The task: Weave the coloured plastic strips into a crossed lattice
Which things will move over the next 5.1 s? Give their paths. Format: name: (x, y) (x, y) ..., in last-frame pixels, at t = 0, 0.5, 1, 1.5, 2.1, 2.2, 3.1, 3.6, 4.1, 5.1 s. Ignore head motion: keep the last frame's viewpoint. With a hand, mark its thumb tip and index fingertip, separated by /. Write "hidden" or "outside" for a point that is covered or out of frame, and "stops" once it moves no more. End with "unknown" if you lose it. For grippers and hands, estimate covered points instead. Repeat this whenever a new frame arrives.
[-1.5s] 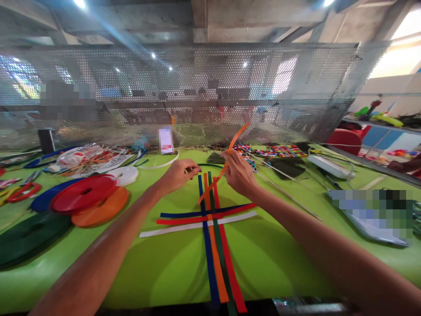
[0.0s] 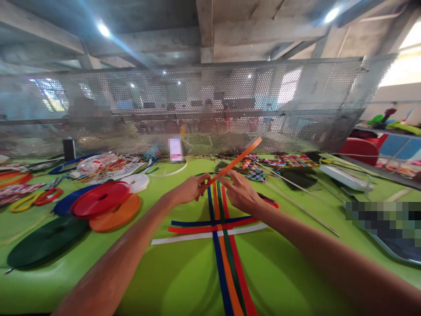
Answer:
orange plastic strip: (232, 165) (218, 190) (262, 211) (242, 197) (207, 178) (208, 175) (230, 172) (222, 165) (260, 190) (270, 211)
left hand: (209, 186)/(211, 186) (208, 180)/(207, 183) (206, 178)/(212, 178) (201, 178)/(204, 177) (178, 172)/(174, 173) (179, 172)/(178, 173) (196, 181)/(193, 182) (195, 176)/(199, 174) (203, 174)/(209, 171) (270, 300)/(275, 292)
right hand: (230, 186)/(212, 175) (225, 198)/(202, 188) (226, 192)/(209, 180) (224, 193)/(207, 185) (228, 184)/(219, 181) (231, 181)/(223, 177) (246, 172)/(243, 165) (248, 175)/(247, 178) (240, 170)/(236, 165) (270, 212)/(268, 217)

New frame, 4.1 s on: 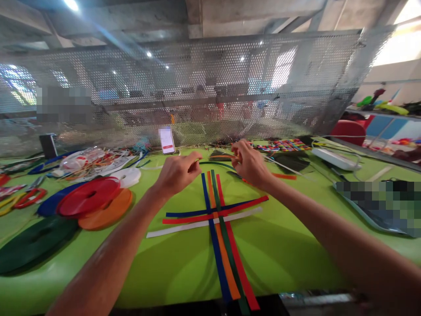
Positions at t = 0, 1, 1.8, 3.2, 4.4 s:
orange plastic strip: (253, 176) (263, 196) (267, 192) (263, 212) (260, 200)
left hand: (195, 164)/(201, 161) (265, 279)/(269, 271) (245, 253)/(253, 249) (246, 260)/(256, 247) (249, 252)/(257, 249)
right hand: (234, 158)/(230, 153) (264, 198)/(262, 202) (254, 196)/(243, 195) (258, 208)/(238, 208) (247, 215)/(240, 198)

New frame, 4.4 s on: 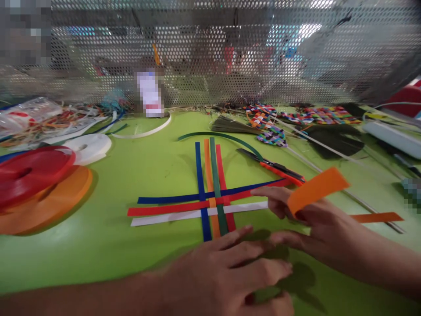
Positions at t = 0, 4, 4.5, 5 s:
orange plastic strip: (296, 209) hidden (320, 223) (316, 213)
left hand: outside/(287, 304) (210, 251)/(231, 247) (214, 249)/(230, 245) (219, 250)/(228, 246)

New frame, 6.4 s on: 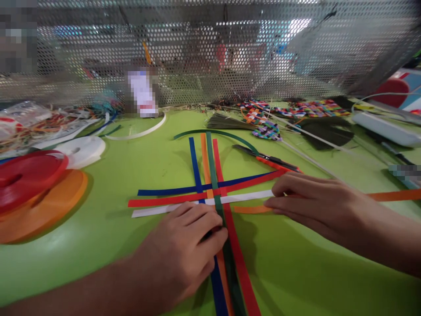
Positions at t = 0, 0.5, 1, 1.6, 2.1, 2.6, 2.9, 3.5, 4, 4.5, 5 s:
orange plastic strip: hidden hidden hidden (314, 201) (339, 214) (335, 217) (335, 217) (327, 204) (321, 205) (321, 207) (326, 212)
dark green plastic strip: (222, 219) (223, 221) (222, 220) (221, 221) (221, 225) (218, 222) (221, 230) stops
orange plastic strip: (212, 211) (212, 211) (212, 211) (212, 211) (212, 211) (212, 211) (212, 223) (213, 230) stops
left hand: (216, 239)/(229, 236) (221, 241)/(229, 238) (219, 241)/(229, 236) (218, 242)/(228, 239) (218, 242)/(225, 237) (217, 245)/(226, 239) (207, 229)/(219, 232) (204, 224)/(208, 238) (203, 223)/(208, 235) (202, 224)/(207, 238) (201, 223)/(207, 233)

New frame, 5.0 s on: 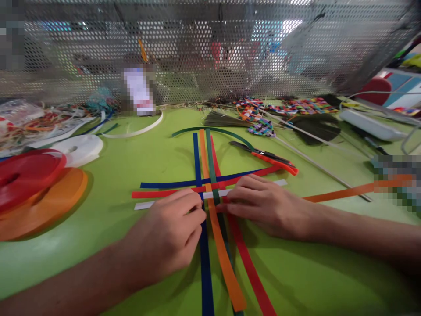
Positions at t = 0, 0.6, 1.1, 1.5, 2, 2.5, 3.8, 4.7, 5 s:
orange plastic strip: (312, 199) (311, 198) (310, 201) (307, 201) (305, 200) (292, 199) (248, 196) (232, 199) (222, 202)
blue plastic strip: (204, 228) (191, 208) (190, 221) (199, 221) (205, 222) (204, 222) (203, 219) stops
left hand: (201, 214)/(207, 224) (188, 224)/(199, 230) (173, 219)/(185, 228) (186, 221)/(197, 228) (187, 231)/(204, 226) (192, 230)/(207, 226) (187, 231)/(202, 231) (187, 230)/(198, 234) (189, 230)/(198, 235)
right hand: (239, 213)/(224, 214) (242, 213)/(220, 213) (243, 212)/(219, 214) (240, 214)/(216, 213) (239, 211)/(214, 211) (237, 209)/(216, 211) (235, 208)/(215, 205) stops

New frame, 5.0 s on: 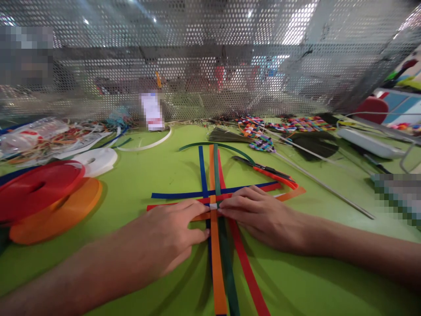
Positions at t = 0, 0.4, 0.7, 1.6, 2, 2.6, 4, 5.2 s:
orange plastic strip: (227, 213) (222, 213) (220, 213) (221, 208) (222, 207) stops
left hand: (195, 240)/(204, 246) (193, 240)/(202, 246) (192, 239)/(202, 244) (200, 216)/(213, 207) (199, 215)/(211, 208) (205, 219)/(216, 214) (200, 212)/(216, 212) (206, 213)/(214, 211)
right hand: (238, 220)/(218, 215) (238, 219)/(219, 215) (238, 219)/(218, 215) (239, 203)/(227, 190) (239, 205)/(227, 193) (240, 206)/(223, 198) (224, 212)/(212, 190) (223, 210)/(215, 182)

